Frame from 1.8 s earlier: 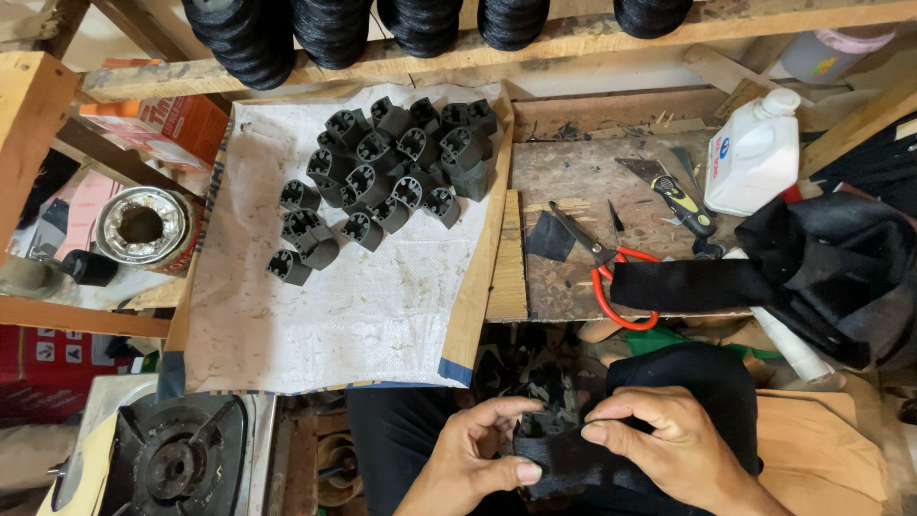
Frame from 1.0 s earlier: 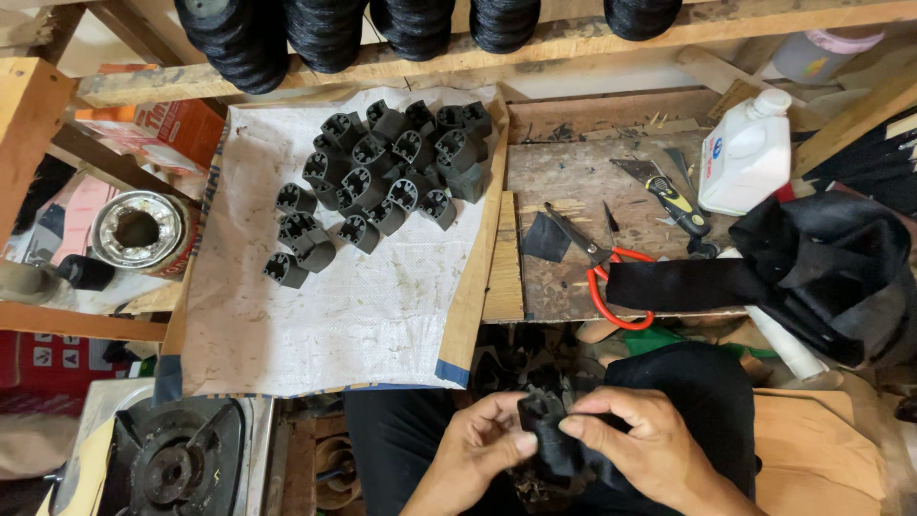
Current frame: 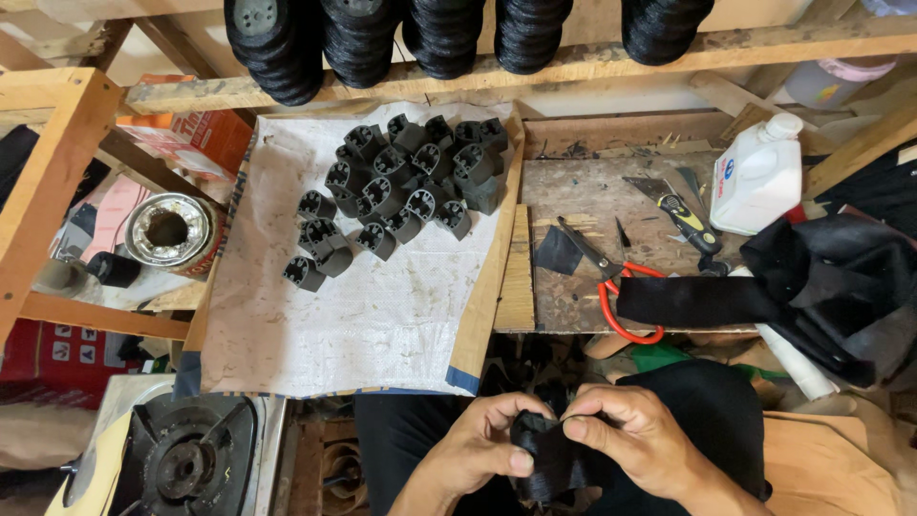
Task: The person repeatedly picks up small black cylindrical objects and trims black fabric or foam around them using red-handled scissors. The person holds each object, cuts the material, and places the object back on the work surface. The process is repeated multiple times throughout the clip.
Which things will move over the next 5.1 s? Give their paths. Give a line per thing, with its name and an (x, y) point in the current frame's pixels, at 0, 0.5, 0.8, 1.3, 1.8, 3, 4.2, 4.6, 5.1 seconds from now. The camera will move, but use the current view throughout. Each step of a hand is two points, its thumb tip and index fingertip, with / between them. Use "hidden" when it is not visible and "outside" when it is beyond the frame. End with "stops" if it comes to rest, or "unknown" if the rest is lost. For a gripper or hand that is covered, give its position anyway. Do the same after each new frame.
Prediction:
red-handled scissors: (609, 271) (609, 271) (609, 271) (609, 271) (609, 271) (609, 271) (609, 273) (611, 276) (602, 367)
black heel block: (542, 447) (551, 425) (544, 428) (550, 439) (550, 397) (501, 362) (504, 357) (513, 355) (513, 350)
black fabric strip: (565, 467) (570, 450) (579, 447) (572, 460) (567, 434) (529, 371) (531, 369) (535, 380) (537, 366)
left hand: (533, 463)/(554, 420) (560, 445)/(543, 387) (550, 446)/(531, 384) (539, 459)/(547, 386) (560, 423)/(540, 356) (482, 362)/(485, 331) (483, 358)/(486, 329) (493, 355)/(495, 327) (498, 359)/(488, 318)
right hand: (569, 428)/(570, 429) (580, 420)/(584, 414) (586, 443)/(594, 431) (576, 427)/(582, 416) (565, 392)/(579, 380) (658, 310)/(657, 289) (616, 319)/(631, 283) (614, 319)/(622, 293) (599, 421)/(587, 398)

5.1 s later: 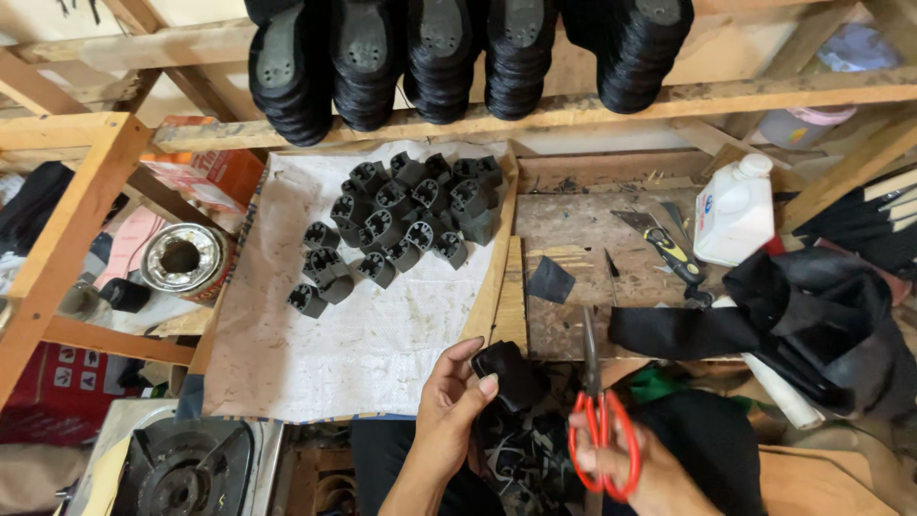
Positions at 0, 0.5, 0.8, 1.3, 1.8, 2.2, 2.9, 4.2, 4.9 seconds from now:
red-handled scissors: (595, 393) (580, 481) (575, 473) (572, 468) (568, 466) (567, 464) (561, 459) (599, 389) (610, 241)
black heel block: (506, 374) (508, 373) (512, 384) (510, 384) (513, 388) (512, 386) (514, 391) (506, 396) (495, 391)
black fabric strip: (529, 390) (532, 387) (537, 400) (538, 401) (542, 406) (540, 407) (542, 410) (547, 401) (565, 316)
left hand: (491, 382)/(482, 343) (497, 381)/(485, 341) (504, 394)/(493, 350) (504, 397)/(495, 352) (506, 399)/(497, 355) (506, 400)/(497, 355) (507, 404)/(499, 358) (491, 408)/(498, 352) (484, 408)/(477, 348)
right hand: (593, 448)/(581, 426) (583, 502)/(573, 483) (581, 504)/(570, 493) (582, 506)/(578, 509) (578, 500)/(567, 497) (578, 504)/(570, 498) (575, 500)/(565, 492) (566, 430)/(579, 387) (616, 264)/(635, 246)

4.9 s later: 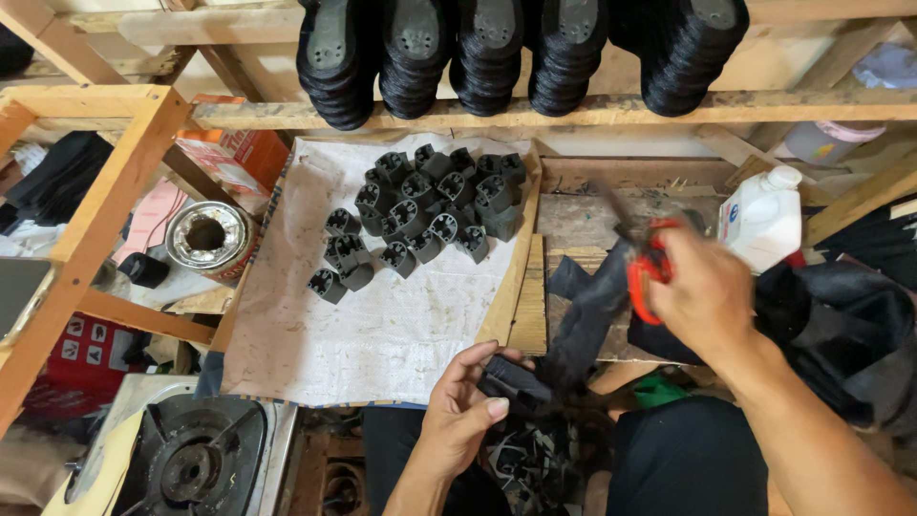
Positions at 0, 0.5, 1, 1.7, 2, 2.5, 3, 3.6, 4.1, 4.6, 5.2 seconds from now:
red-handled scissors: (638, 244) (602, 277) (602, 277) (602, 277) (602, 277) (602, 277) (603, 280) (591, 401) (575, 405) (588, 403) (574, 420)
black heel block: (514, 386) (517, 370) (533, 393) (538, 404) (554, 412) (553, 418) (493, 390) (494, 375) (504, 385) (497, 374) (502, 386)
black fabric strip: (590, 315) (588, 293) stops
left hand: (503, 402)/(497, 342) (515, 397)/(502, 339) (536, 419)/(524, 367) (522, 399)/(529, 371) (548, 436)/(527, 365) (560, 454)/(525, 376) (506, 410)/(494, 366) (511, 391)/(499, 352) (521, 397)/(512, 354) (514, 397)/(494, 338) (527, 402)/(501, 352)
right hand: (640, 267)/(661, 250) (591, 340)/(597, 326) (552, 408)/(562, 404) (554, 427)/(569, 389) (549, 427)/(555, 385) (553, 419)/(555, 396) (625, 313)/(636, 292) (593, 445)/(604, 429) (572, 456)/(587, 392) (579, 455)/(596, 406) (573, 473)/(586, 410)

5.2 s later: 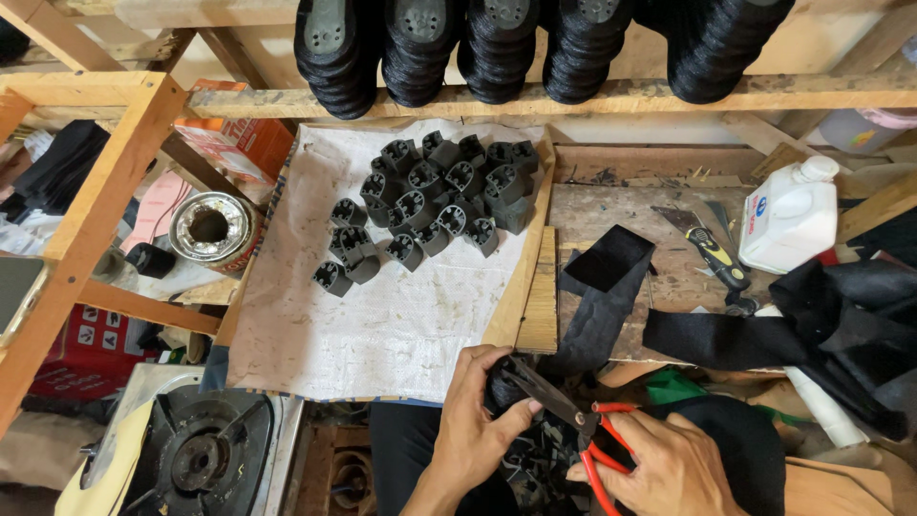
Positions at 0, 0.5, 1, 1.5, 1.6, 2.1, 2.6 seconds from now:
red-handled scissors: (585, 423) (632, 336) (646, 304) (594, 389) (592, 399) (590, 400) (608, 437)
black heel block: (510, 387) (505, 374) (514, 402) (537, 407) (551, 411) (554, 423) (514, 383)
left hand: (536, 404)/(509, 351) (508, 388)/(501, 347) (522, 398)/(530, 383) (507, 375)/(534, 369) (525, 383)/(549, 375) (534, 404)/(542, 396) (507, 394)/(509, 355)
right hand: (582, 475)/(597, 411) (625, 368)/(656, 358) (648, 335)/(679, 330) (584, 429)/(594, 413) (572, 441)/(588, 422) (576, 440)/(596, 415) (603, 486)/(616, 459)

